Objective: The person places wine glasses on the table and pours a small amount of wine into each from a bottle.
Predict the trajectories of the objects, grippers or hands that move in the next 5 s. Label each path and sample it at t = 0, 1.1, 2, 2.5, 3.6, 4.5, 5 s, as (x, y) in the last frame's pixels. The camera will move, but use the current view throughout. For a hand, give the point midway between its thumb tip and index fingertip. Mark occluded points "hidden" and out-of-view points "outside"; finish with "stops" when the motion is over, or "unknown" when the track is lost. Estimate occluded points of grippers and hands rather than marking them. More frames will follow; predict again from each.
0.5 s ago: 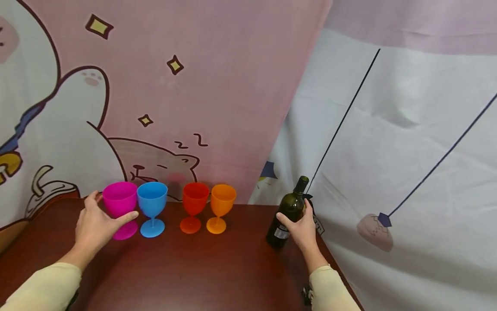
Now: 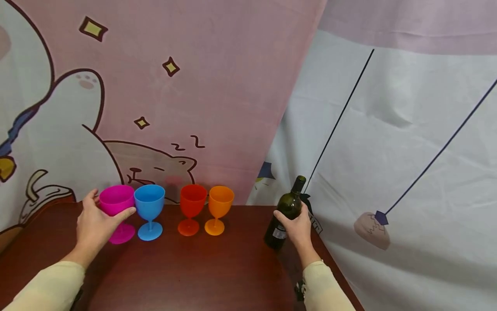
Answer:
magenta plastic goblet: (119, 210) (181, 235) (201, 236) stops
dark green wine bottle: (286, 214) (285, 213) (263, 216) (265, 218) (264, 211) (269, 228) (290, 219)
left hand: (116, 199) (184, 226) (208, 227) stops
right hand: (293, 205) (292, 205) (267, 215) (257, 217) (255, 210) (263, 227) (293, 211)

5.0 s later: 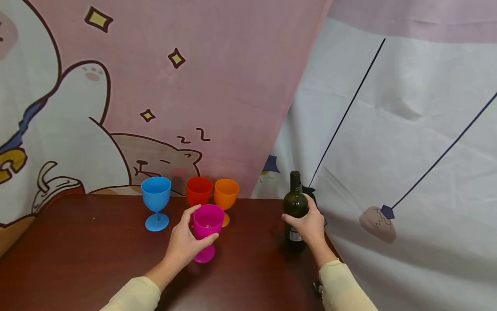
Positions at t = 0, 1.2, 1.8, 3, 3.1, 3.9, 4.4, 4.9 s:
magenta plastic goblet: (207, 229) (196, 235) (122, 215) (144, 203) stops
blue plastic goblet: (156, 200) (156, 200) (156, 200) (156, 200) (172, 200) (184, 221) (213, 233) (213, 233)
left hand: (213, 221) (197, 227) (120, 205) (167, 185) (174, 185) (191, 211) (220, 222) (219, 223)
right hand: (298, 205) (310, 203) (309, 203) (309, 203) (310, 203) (309, 202) (307, 206) (295, 211)

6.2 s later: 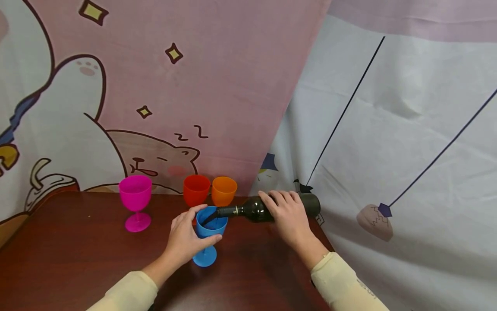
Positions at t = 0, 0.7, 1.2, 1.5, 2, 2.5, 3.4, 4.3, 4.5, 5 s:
blue plastic goblet: (210, 232) (210, 232) (209, 232) (210, 232) (199, 225) (174, 212) (171, 196) stops
red plastic goblet: (196, 195) (196, 195) (196, 195) (196, 195) (196, 195) (196, 195) (196, 195) (196, 195) (201, 196) (204, 212)
dark green wine bottle: (272, 207) (259, 223) (274, 229) (295, 220) (305, 220) stops
left hand: (219, 221) (218, 221) (218, 221) (217, 221) (205, 214) (174, 201) (172, 187) (204, 183) (207, 182) (213, 202)
right hand: (268, 206) (260, 222) (276, 228) (298, 218) (310, 216) stops

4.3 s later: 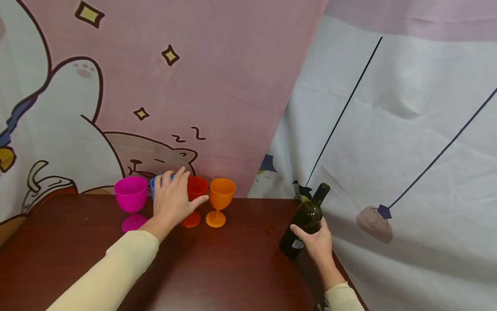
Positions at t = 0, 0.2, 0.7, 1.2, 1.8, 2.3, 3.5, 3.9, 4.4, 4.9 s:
red plastic goblet: (195, 199) (198, 197) (200, 214) (217, 234) (215, 237) (214, 237) (216, 238) (216, 237) (216, 239) (209, 233)
dark green wine bottle: (304, 222) (304, 223) (303, 222) (297, 222) (277, 217) (279, 212) (279, 213) (270, 225) (282, 233) (302, 224)
left hand: (202, 185) (204, 184) (210, 204) (226, 222) (226, 224) (227, 224) (227, 225) (227, 225) (226, 225) (216, 218)
right hand: (307, 219) (307, 220) (307, 219) (299, 218) (277, 217) (281, 206) (279, 209) (272, 225) (287, 234) (306, 218)

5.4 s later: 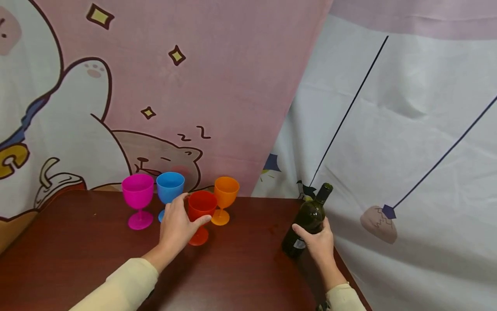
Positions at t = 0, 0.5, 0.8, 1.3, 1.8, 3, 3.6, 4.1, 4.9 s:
red plastic goblet: (201, 214) (201, 207) (200, 201) (202, 196) (197, 195) stops
orange plastic goblet: (224, 198) (224, 198) (224, 198) (224, 198) (226, 199) (235, 233) stops
dark green wine bottle: (307, 222) (307, 222) (306, 222) (306, 223) (305, 223) (303, 223) (293, 217) (296, 211) (296, 214)
left hand: (203, 205) (201, 203) (199, 201) (202, 207) (229, 193) (243, 218) (243, 222) stops
right hand: (311, 219) (310, 219) (309, 219) (309, 220) (309, 220) (302, 220) (293, 215) (296, 209) (299, 208)

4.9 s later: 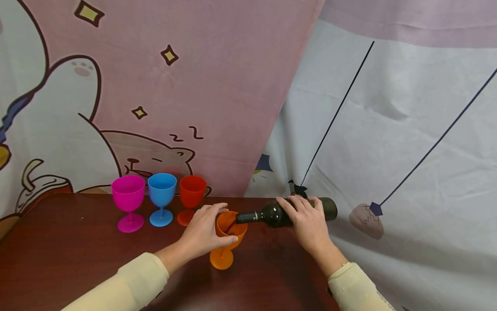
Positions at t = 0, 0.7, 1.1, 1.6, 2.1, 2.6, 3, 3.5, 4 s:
orange plastic goblet: (229, 236) (228, 236) (229, 235) (228, 235) (228, 235) (228, 236) (228, 235) (227, 224) (225, 208)
dark green wine bottle: (289, 213) (284, 226) (293, 221) (300, 220) stops
left hand: (237, 222) (237, 222) (237, 222) (236, 222) (236, 222) (236, 222) (236, 223) (233, 212) (230, 198)
right hand: (291, 207) (286, 226) (296, 220) (304, 215) stops

